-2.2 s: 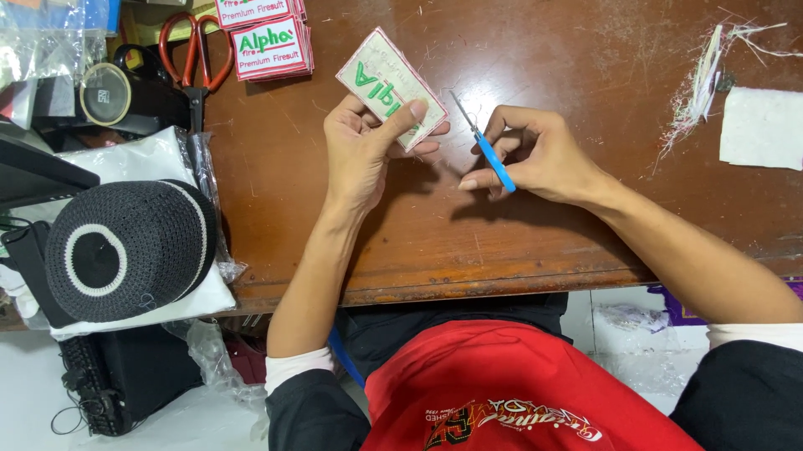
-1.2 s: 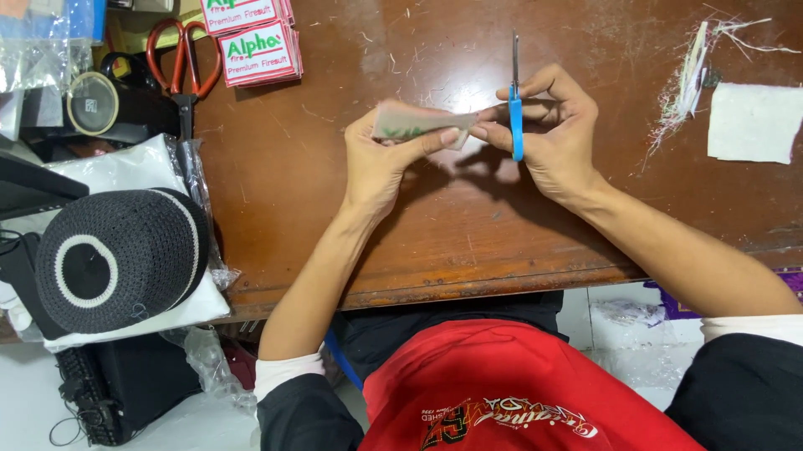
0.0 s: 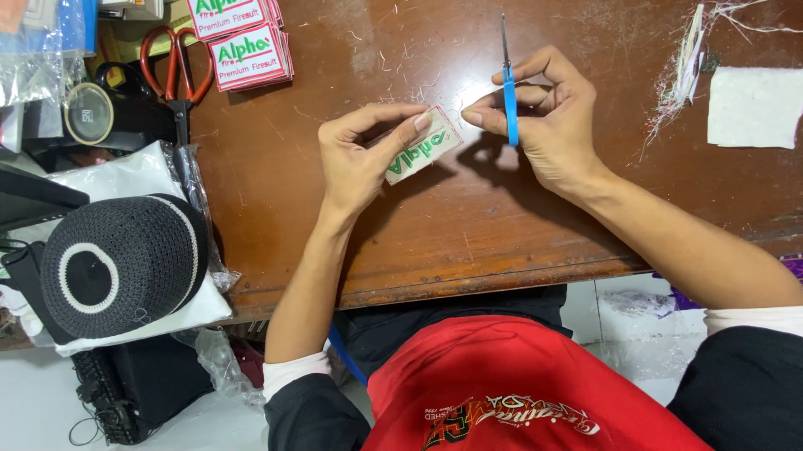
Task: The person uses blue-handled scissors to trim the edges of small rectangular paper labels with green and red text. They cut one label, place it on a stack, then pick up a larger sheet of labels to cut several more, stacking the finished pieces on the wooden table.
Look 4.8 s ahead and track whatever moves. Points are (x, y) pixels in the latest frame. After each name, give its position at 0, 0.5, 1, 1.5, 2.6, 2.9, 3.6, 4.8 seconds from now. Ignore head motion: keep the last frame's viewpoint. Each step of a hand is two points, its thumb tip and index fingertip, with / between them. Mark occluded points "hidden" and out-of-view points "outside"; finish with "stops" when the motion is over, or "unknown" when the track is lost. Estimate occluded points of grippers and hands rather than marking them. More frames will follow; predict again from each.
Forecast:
blue-handled scissors: (508, 88) (469, 147) (466, 149) (474, 126) (547, 50) (545, 49) (532, 64) (521, 96)
small Alpha label: (419, 145) (411, 138) (413, 139) (409, 137) (430, 88) (429, 84) (417, 70) (349, 21)
left hand: (425, 121)/(422, 108) (412, 110)/(404, 92) (415, 110)/(407, 92) (412, 105)/(405, 87) (389, 116)/(396, 123) (377, 130)/(387, 120) (365, 118)/(370, 111) (300, 73)/(299, 73)
right hand: (468, 119)/(510, 85) (447, 194)/(460, 153) (446, 193)/(459, 159) (449, 169)/(461, 138) (514, 90)/(558, 76) (513, 91)/(576, 32) (515, 102)/(567, 87) (458, 77)/(474, 51)

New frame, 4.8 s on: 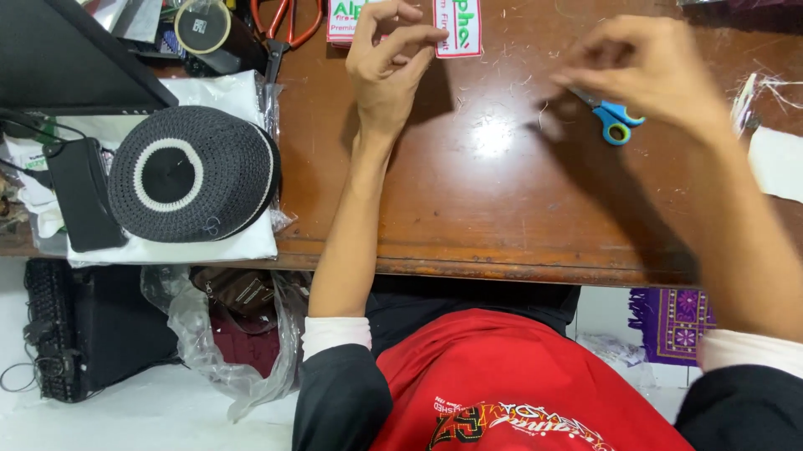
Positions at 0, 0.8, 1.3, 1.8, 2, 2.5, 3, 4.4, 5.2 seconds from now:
blue-handled scissors: (606, 114) (606, 114) (606, 114) (606, 114) (606, 114) (606, 114) (609, 109) (603, 2) (599, 11)
small Alpha label: (458, 15) (356, 6) (357, 19) (353, 25) stops
left hand: (433, 38)/(442, 34) (257, 32)/(263, 28) (276, 35)/(282, 24) (418, 49)/(438, 48) (394, 33)/(406, 76) outside outside outside outside
right hand: (556, 81)/(574, 63) outside (378, 2)/outside (393, 24)/outside (405, 99)/(460, 42) (592, 114)/(594, 107) (615, 130)/(630, 113) (616, 19)/(641, 4) (592, 41)/(586, 32)

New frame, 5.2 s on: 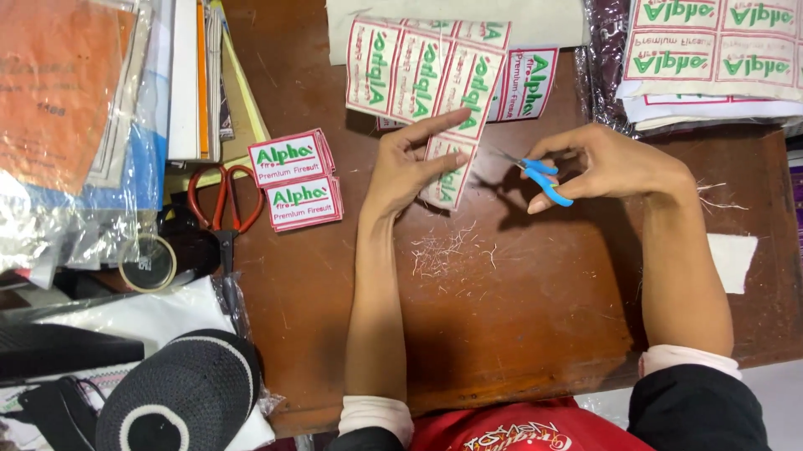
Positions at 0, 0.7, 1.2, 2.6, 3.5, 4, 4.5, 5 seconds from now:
blue-handled scissors: (533, 172) (515, 169) (510, 172) (508, 171) (506, 172) (506, 172) (512, 176) (513, 174)
sheet of Alpha labels: (427, 69) (432, 77) (432, 86) stops
left hand: (470, 161)/(466, 114) (476, 167)/(474, 122) (476, 171)/(479, 127) (474, 166)/(477, 123) stops
right hand: (533, 210)/(525, 184) (524, 203)/(512, 187) (519, 207)/(512, 191) (518, 202)/(502, 187) (514, 207)/(510, 192) (515, 205)/(511, 191) (523, 210)/(512, 193) (522, 210)/(511, 193)

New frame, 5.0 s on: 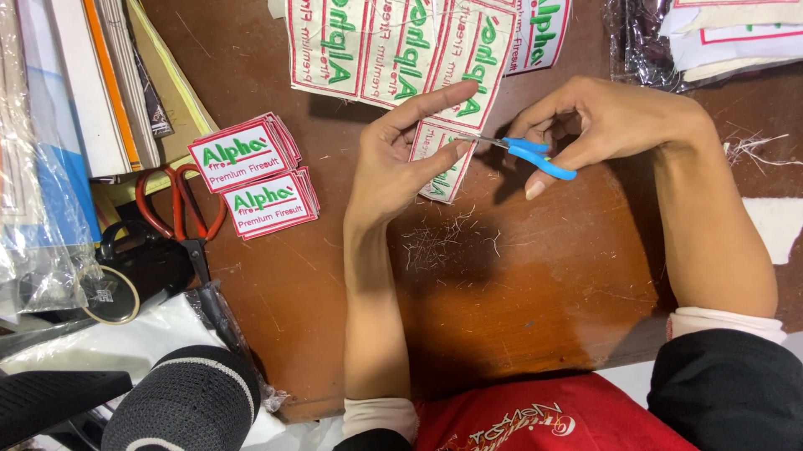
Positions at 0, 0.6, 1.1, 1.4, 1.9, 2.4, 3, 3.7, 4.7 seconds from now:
right hand: (530, 197)/(516, 171) (531, 190)/(514, 167) (531, 190)/(512, 163) (528, 186)/(509, 163) (528, 186)/(512, 166) (528, 184)/(508, 163) (528, 185)/(513, 167) (529, 180)/(511, 162) (524, 186)/(503, 162)

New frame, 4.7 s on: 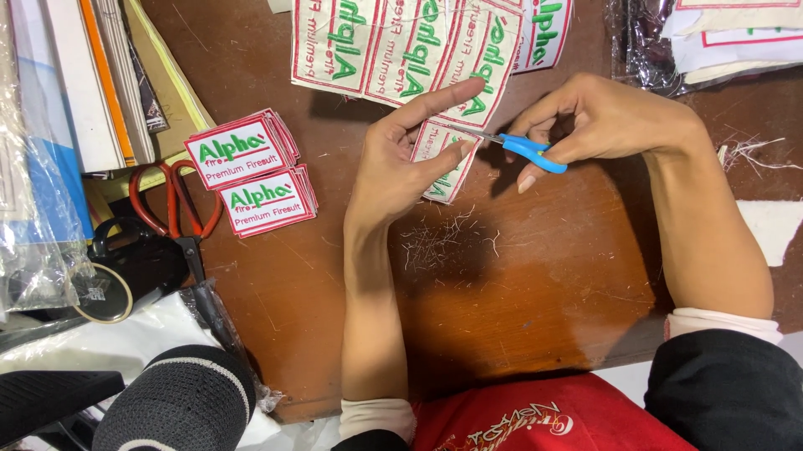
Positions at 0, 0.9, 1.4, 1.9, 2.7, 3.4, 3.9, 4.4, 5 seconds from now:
sheet of Alpha labels: (406, 44) (407, 43) (408, 45) (410, 46) (416, 47) (418, 49) (419, 51) (423, 52) (426, 52)
left hand: (471, 144)/(477, 87) (471, 144)/(477, 87) (473, 146)/(479, 87) (473, 144)/(482, 88) (477, 146)/(489, 88) (484, 149)/(491, 91) (485, 150)/(493, 88) stops

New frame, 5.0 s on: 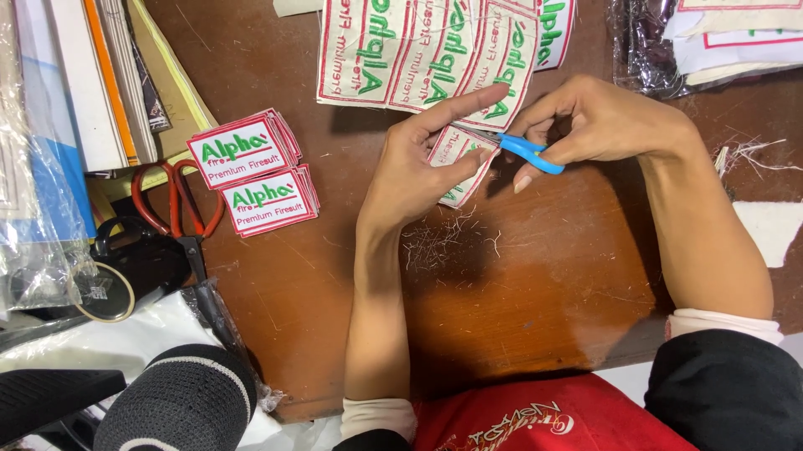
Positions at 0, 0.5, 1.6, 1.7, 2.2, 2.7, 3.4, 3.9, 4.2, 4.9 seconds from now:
blue-handled scissors: (508, 144) (513, 150) (512, 154) (512, 154) (513, 155) (513, 155) (511, 155) (510, 154) (510, 155) (570, 138)
sheet of Alpha labels: (429, 53) (426, 58) (431, 68) (430, 67) (433, 68) (432, 68) (434, 68) (432, 67) (436, 68) (399, 31)
small Alpha label: (460, 167) (465, 175) (468, 189) (468, 189) (469, 191) (470, 191) (471, 192) (470, 192) (473, 193) (471, 143)
left hand: (493, 151)/(502, 91) (481, 148)/(495, 104) (488, 157)/(501, 111) (488, 157)/(501, 111) (488, 158)/(503, 111) (487, 159)/(504, 112) (489, 159)/(507, 112) (489, 161)/(505, 110) (494, 162)/(509, 113) (468, 115)/(429, 35)
right hand: (520, 186)/(513, 169) (529, 190)/(514, 171) (529, 197)/(536, 180) (527, 195)/(531, 179) (528, 198)/(535, 180) (528, 193)/(539, 181) (524, 199)/(550, 176) (525, 194)/(544, 175) (524, 199)/(546, 177) (582, 181)/(566, 155)

